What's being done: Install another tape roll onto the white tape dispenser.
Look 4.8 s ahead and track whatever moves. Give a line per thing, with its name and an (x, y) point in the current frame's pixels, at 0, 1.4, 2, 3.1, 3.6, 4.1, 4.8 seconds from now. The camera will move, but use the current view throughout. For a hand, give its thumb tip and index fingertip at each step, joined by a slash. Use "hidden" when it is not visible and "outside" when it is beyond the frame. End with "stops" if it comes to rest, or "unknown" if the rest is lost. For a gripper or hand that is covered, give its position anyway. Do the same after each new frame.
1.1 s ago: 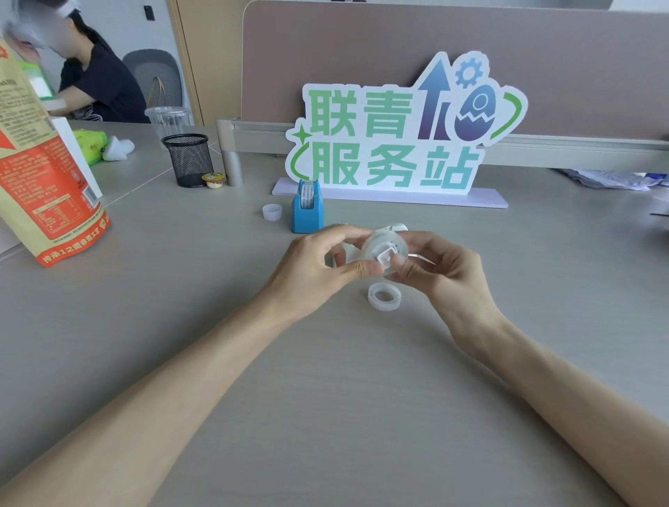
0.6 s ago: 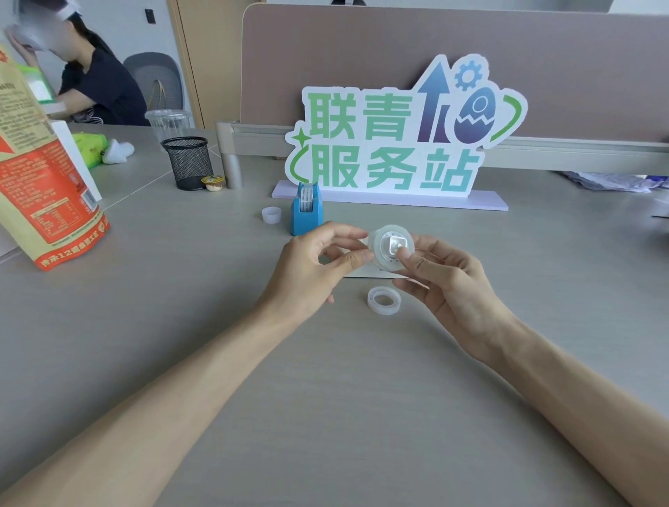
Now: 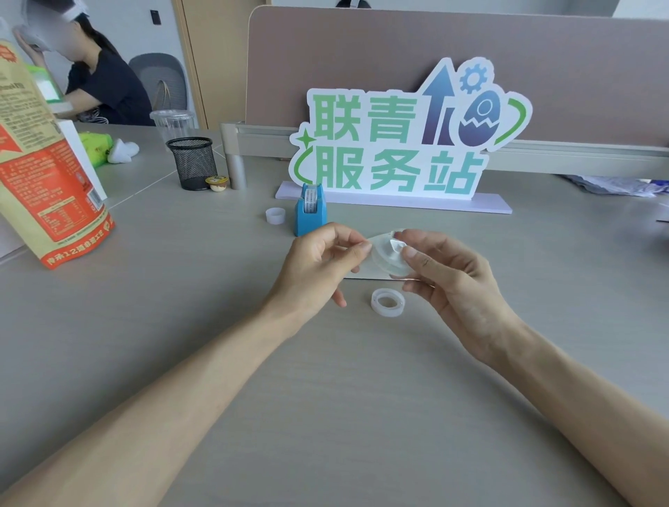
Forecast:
clear tape roll with white hub: (395, 254) (398, 234) (389, 240) stops
left hand: (364, 246)/(367, 249) (362, 223)/(361, 207) (364, 225)/(363, 210) (311, 219)/(290, 202) (315, 232)/(293, 211) (330, 253)/(325, 239) (333, 257)/(337, 263)
right hand: (407, 253)/(399, 239) (411, 228)/(405, 216) (417, 239)/(398, 228) (401, 243)/(389, 224) (401, 244)/(389, 222) (401, 245)/(387, 224) (384, 255)/(396, 217)

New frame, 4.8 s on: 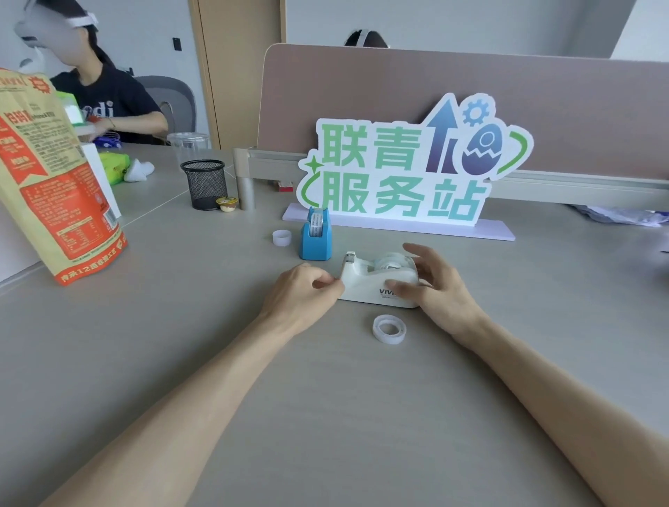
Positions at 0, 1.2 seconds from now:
clear tape roll with white hub: (393, 262) (375, 220)
white tape dispenser: (378, 283) (373, 242)
left hand: (337, 282)/(341, 288) (366, 259)/(357, 256)
right hand: (387, 282)/(400, 244) (390, 253)/(394, 264)

